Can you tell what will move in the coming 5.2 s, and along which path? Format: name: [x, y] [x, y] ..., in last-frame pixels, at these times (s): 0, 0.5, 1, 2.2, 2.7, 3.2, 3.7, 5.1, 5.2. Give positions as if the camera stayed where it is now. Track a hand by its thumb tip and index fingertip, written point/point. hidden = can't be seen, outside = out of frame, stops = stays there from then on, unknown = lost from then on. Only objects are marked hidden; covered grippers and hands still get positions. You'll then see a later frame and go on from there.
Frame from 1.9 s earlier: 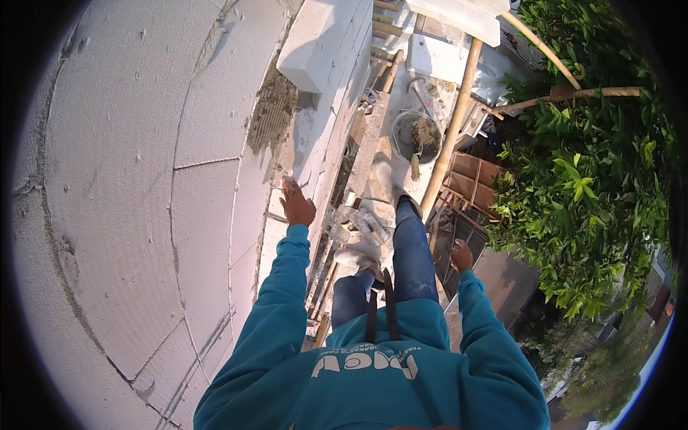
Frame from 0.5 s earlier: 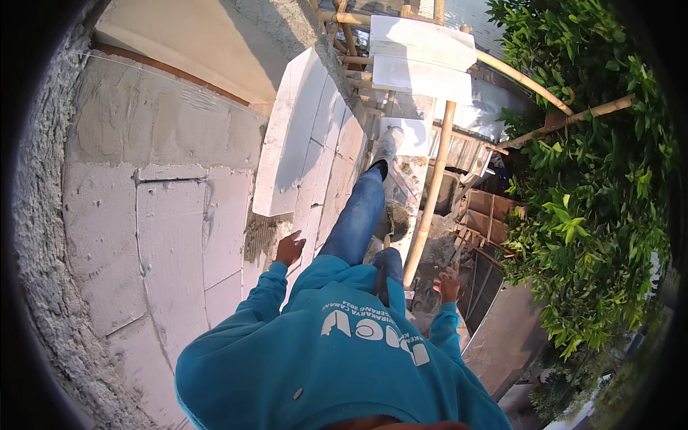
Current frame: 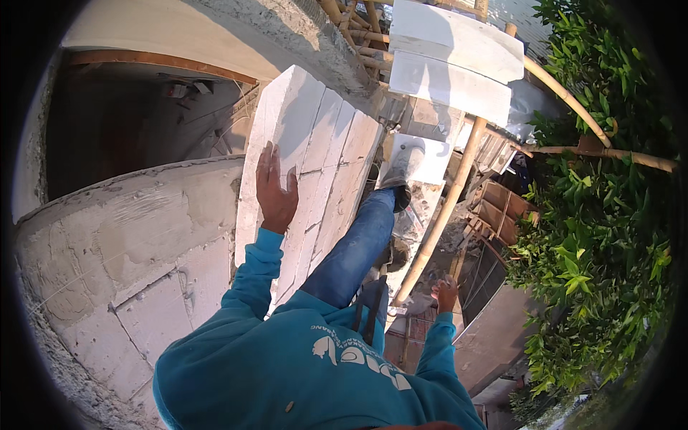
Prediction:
white concrete block: [449, 88] [449, 88] [449, 88] [479, 141] [479, 283] [426, 321] [411, 341] [394, 353] [377, 352]
left hand: [292, 172]/[278, 147] [270, 164]/[252, 139] [258, 181]/[245, 149] [272, 172]/[252, 143] [294, 160]/[267, 138] [269, 267]/[254, 249] [265, 260]/[258, 243] [277, 257]/[258, 236] [298, 316]/[276, 271]
right hand: [440, 282]/[446, 276] [454, 170]/[456, 169] [425, 94]/[420, 100] [484, 146]/[484, 152] [483, 314]/[507, 308] [417, 367]/[436, 369] [399, 381]/[413, 382] [392, 417]/[401, 410] [381, 419]/[381, 412]

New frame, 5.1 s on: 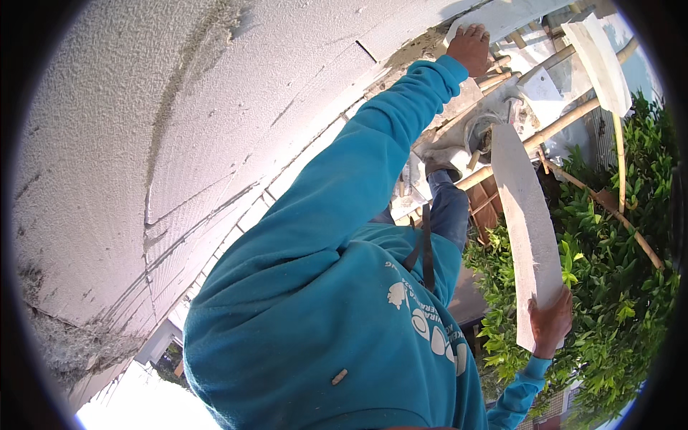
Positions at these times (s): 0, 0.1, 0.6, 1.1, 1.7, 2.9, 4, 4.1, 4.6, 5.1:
white concrete block: [530, 231] [522, 222] [457, 208] [405, 117] [406, 78] [397, 79] [360, 103] [360, 103] [367, 100] [373, 97]
left hand: [492, 61]/[487, 31] [516, 127]/[514, 70] [424, 212]/[424, 176] [353, 163]/[330, 133] [365, 132]/[339, 103] [341, 137]/[330, 105] [299, 167]/[277, 144] [300, 168]/[280, 146] [304, 163]/[283, 142] [307, 162]/[286, 141]
right hand: [535, 302]/[563, 287] [539, 300]/[566, 279] [527, 247]/[521, 204] [467, 122]/[464, 88] [516, 238]/[528, 223] [445, 247]/[461, 244] [428, 252]/[439, 253] [428, 250]/[441, 251] [428, 246]/[441, 246] [425, 246]/[437, 246]

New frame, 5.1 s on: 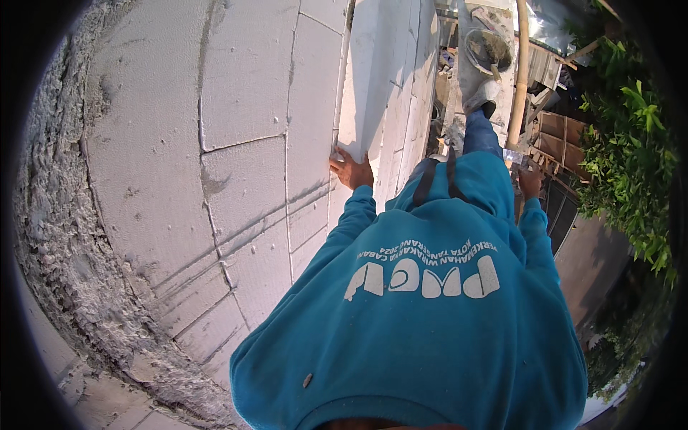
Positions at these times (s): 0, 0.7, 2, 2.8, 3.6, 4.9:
white concrete block: [368, 70] [365, 69] [367, 86] [369, 85] [370, 78] [361, 84]
left hand: [364, 155]/[335, 147] [367, 153]/[336, 146] [370, 163]/[341, 155] [367, 162]/[364, 172] [366, 158]/[364, 165] [356, 153]/[348, 164]
right hand: [519, 166]/[530, 159] [526, 169]/[534, 160] [368, 53]/[385, 40] [366, 49]/[383, 39] [370, 47]/[385, 36] [365, 51]/[378, 39]

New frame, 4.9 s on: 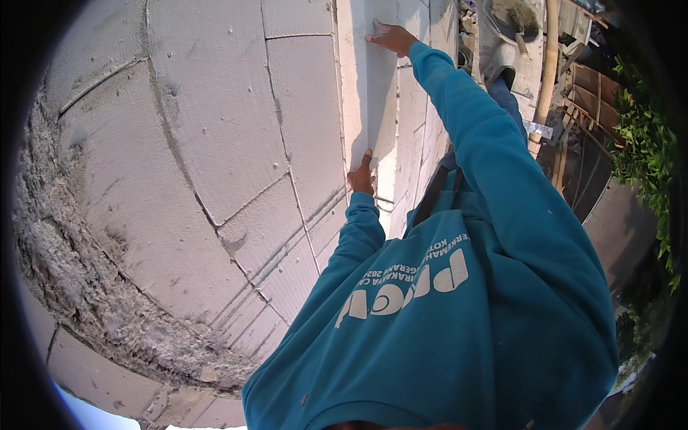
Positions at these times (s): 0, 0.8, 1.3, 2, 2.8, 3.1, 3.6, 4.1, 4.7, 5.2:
white concrete block: [368, 75] [373, 63] [375, 65] [390, 67] [404, 86] [399, 100] [407, 97] [492, 167] [502, 89] [507, 72]
left hand: [370, 151]/[365, 157] [377, 152]/[353, 165] [383, 151]/[357, 163] [361, 159]/[376, 167] [367, 148]/[377, 138] [366, 155]/[377, 146] [380, 164]/[393, 153] [418, 198]/[417, 187] [464, 88]/[451, 81] [450, 73]/[446, 66]
right hand: [366, 39]/[380, 19] [439, 66]/[443, 62] [366, 12]/outside [380, 17]/outside [387, 25]/outside [374, 35]/[397, 7] [392, 25]/outside [538, 147]/[545, 147] [547, 104]/[552, 104] [533, 89]/[534, 91]

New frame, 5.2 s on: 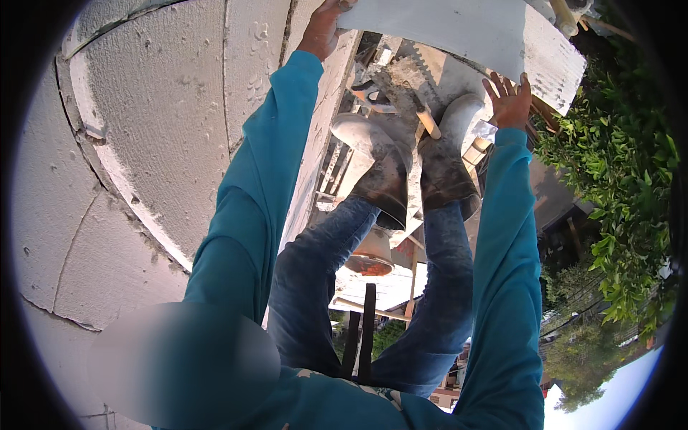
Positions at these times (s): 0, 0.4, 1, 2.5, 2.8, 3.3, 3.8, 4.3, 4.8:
rectangular notched trowel: [414, 86] [422, 80] [391, 46] [380, 165] [377, 170] [381, 169] [360, 203] [296, 302] [274, 342]
wooden-handled mortar trowel: [561, 11] [561, 11] [561, 11] hidden outside outside hidden hidden hidden
left hand: [341, 8]/outside [352, 23]/[331, 16] [328, 143]/[326, 133] [359, 165]/[380, 155] [358, 167]/[379, 159] [363, 169]/[384, 160] [361, 177]/[381, 164] [298, 261]/[317, 244] [277, 301]/[296, 285]
right hand: [518, 77]/[512, 76] [421, 117]/[428, 101] [431, 86]/[427, 61] unknown

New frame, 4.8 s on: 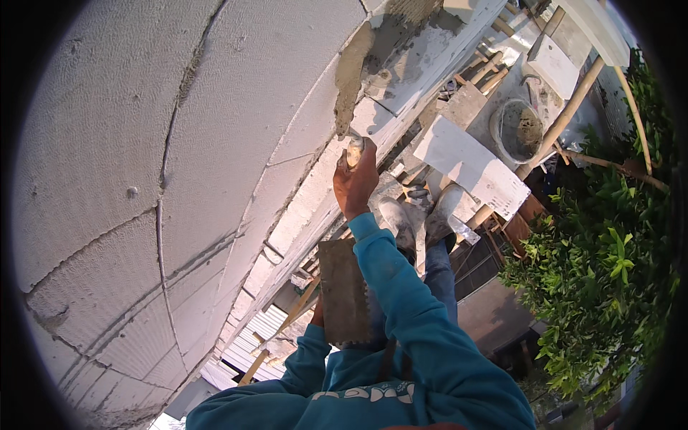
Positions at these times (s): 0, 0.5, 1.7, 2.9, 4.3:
rectangular notched trowel: [344, 292] [338, 307] [331, 298] [337, 277] [343, 283]
wooden-handled mortar trowel: [351, 88] [317, 135] [403, 69] [534, 144] [532, 157]
left hand: [328, 285]/[343, 280] [321, 298]/[334, 293] [320, 296]/[333, 292] [325, 279]/[335, 277] [330, 277]/[340, 273]
right hand: [342, 155]/[360, 138] [308, 197]/[324, 178] [372, 114]/[383, 113] [542, 157]/[545, 156] [515, 182]/[514, 188]

